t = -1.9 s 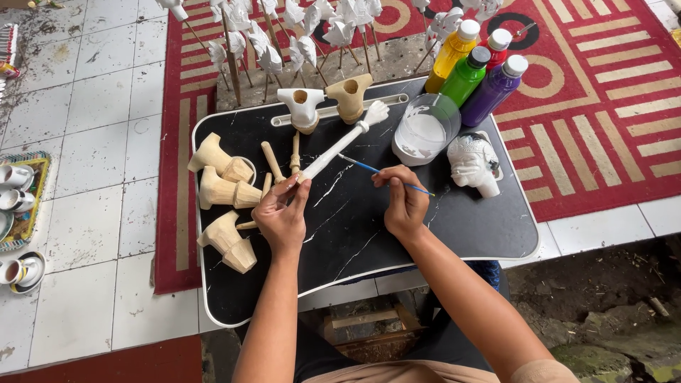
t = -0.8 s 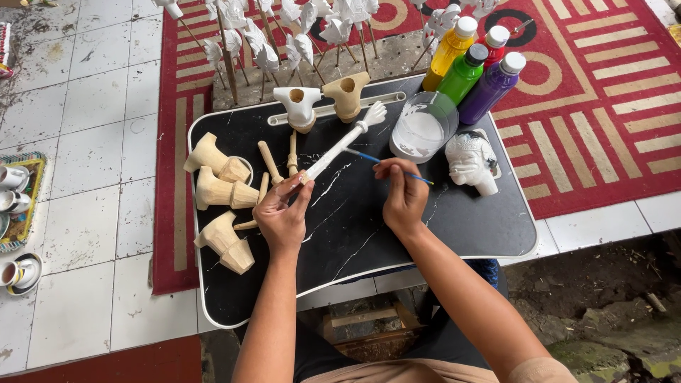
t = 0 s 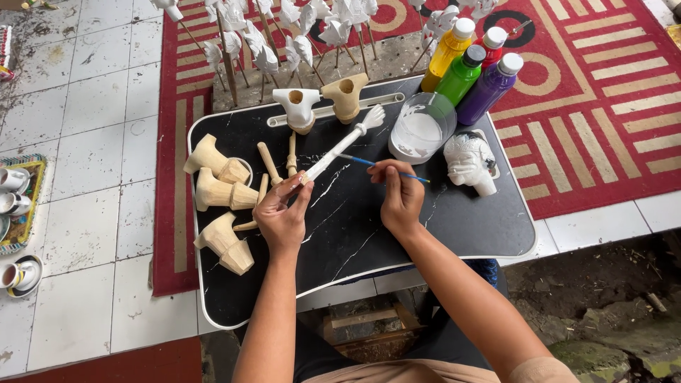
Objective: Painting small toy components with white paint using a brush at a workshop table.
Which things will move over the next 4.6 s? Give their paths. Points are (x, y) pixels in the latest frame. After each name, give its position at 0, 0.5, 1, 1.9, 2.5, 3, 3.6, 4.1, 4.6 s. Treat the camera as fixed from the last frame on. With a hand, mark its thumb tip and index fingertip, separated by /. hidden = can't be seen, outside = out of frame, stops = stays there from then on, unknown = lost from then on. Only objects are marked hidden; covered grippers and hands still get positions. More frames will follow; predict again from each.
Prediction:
thin blue paintbrush: (383, 167) (380, 172) (378, 173) (377, 179) (390, 162) (390, 164) (382, 168) (387, 163) (388, 164)

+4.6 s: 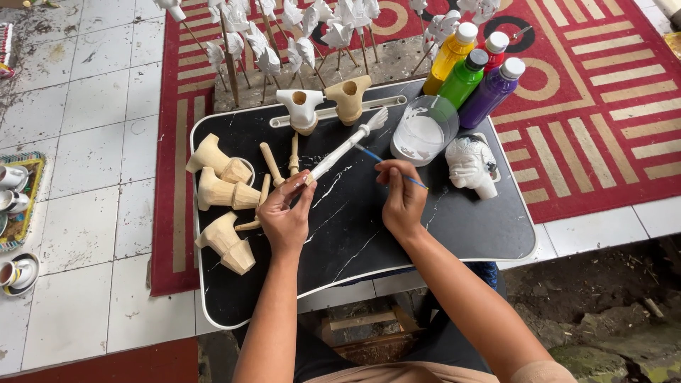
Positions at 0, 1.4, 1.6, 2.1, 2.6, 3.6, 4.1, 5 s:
thin blue paintbrush: (390, 166) (379, 180) (378, 177) (392, 166) (387, 169) (384, 171) (384, 170) (403, 173)
right hand: (394, 165)/(380, 166) (388, 178)/(371, 180) (385, 174)/(370, 177) (394, 165)/(381, 167) (393, 169)/(379, 170) (392, 169)/(377, 171) (392, 170)/(376, 173) (417, 172)/(400, 171)

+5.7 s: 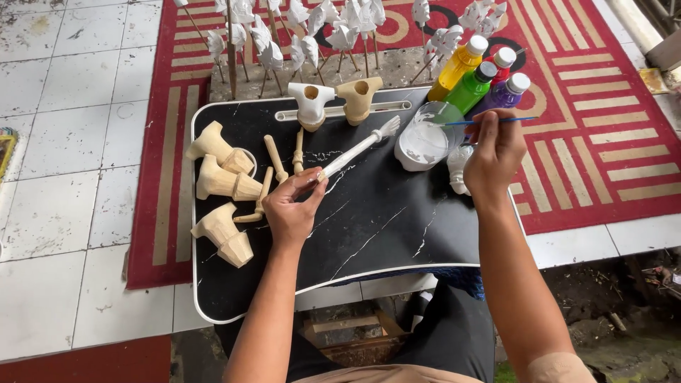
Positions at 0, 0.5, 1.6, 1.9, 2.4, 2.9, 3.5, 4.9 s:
thin blue paintbrush: (479, 121) (468, 122) (464, 122) (470, 120) (501, 124) (423, 175) (413, 180) (396, 191)
left hand: (328, 181)/(319, 171) (328, 179)/(319, 170) (329, 180)/(319, 171) (328, 179)/(319, 171) (324, 179)/(317, 169) (321, 178)/(309, 169) (314, 176)/(304, 171) (300, 168)/(300, 173)
right hand: (493, 112)/(476, 120) (475, 111)/(460, 120) (467, 114)/(455, 123) (469, 114)/(456, 121) (522, 118)/(506, 125) (440, 178)/(424, 178) (427, 182)/(413, 179) (409, 190)/(395, 191)

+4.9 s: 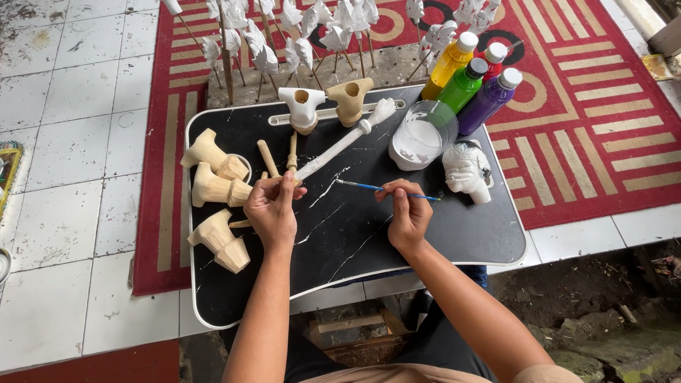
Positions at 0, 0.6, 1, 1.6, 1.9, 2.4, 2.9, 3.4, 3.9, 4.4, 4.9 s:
white wooden puppet arm: (344, 143) (340, 139) (343, 137) (350, 145) (354, 145) (356, 146) (358, 142) (353, 138) (349, 140) (353, 143) (355, 144)
thin blue paintbrush: (388, 190) (389, 188) (389, 188) (387, 187) (388, 188) (389, 186) (388, 187) (389, 187) (388, 188) (382, 188) (375, 182)
left hand: (291, 172)/(292, 177) (297, 174)/(294, 177) (295, 174)/(292, 171) (293, 174)/(294, 176) (298, 174)/(297, 172) (305, 179)/(301, 172) (304, 181)/(305, 171) (304, 181)/(303, 174) (309, 178)/(306, 172) (312, 177)/(312, 171) (313, 178)/(313, 172)
right hand: (401, 190)/(387, 191) (403, 187)/(389, 189) (402, 187)/(389, 188) (400, 186)/(386, 188) (399, 185)/(386, 187) (399, 184)/(386, 187) (400, 185)/(387, 187) (401, 186)/(387, 187) (399, 187)/(386, 188) (393, 185)/(380, 188) (389, 179)/(374, 183)

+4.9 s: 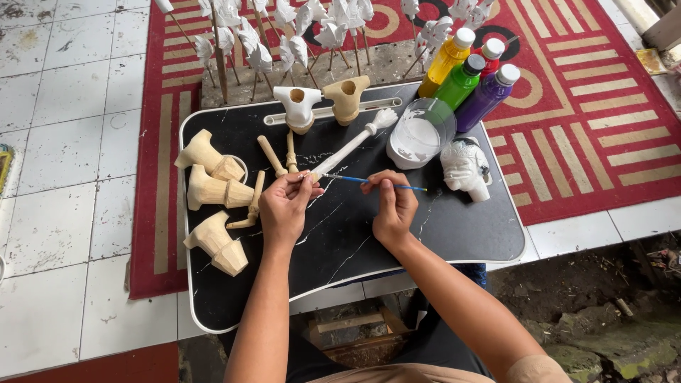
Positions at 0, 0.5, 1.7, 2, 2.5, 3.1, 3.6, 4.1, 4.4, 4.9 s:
right hand: (388, 179)/(373, 183) (381, 182)/(367, 185) (384, 175)/(369, 177) (385, 172)/(369, 174) (380, 173)/(366, 175) (379, 178)/(366, 181) (386, 177)/(371, 178) (374, 183)/(361, 185) (373, 183)/(361, 186) (369, 187)/(357, 189)

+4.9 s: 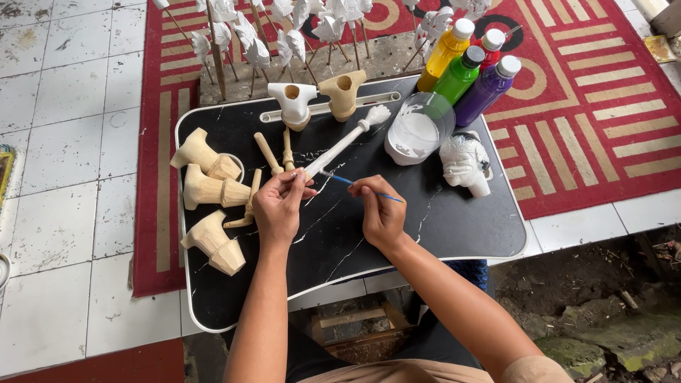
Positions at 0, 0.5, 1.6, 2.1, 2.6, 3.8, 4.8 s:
thin blue paintbrush: (362, 187) (378, 173) (371, 175) (377, 170) (377, 168) (373, 180) (389, 168)
right hand: (366, 184)/(354, 187) (386, 173)/(373, 174) (376, 174)/(362, 175) (383, 168)/(370, 168) (384, 169)/(372, 169) (381, 179)/(367, 178) (397, 167)/(383, 166)

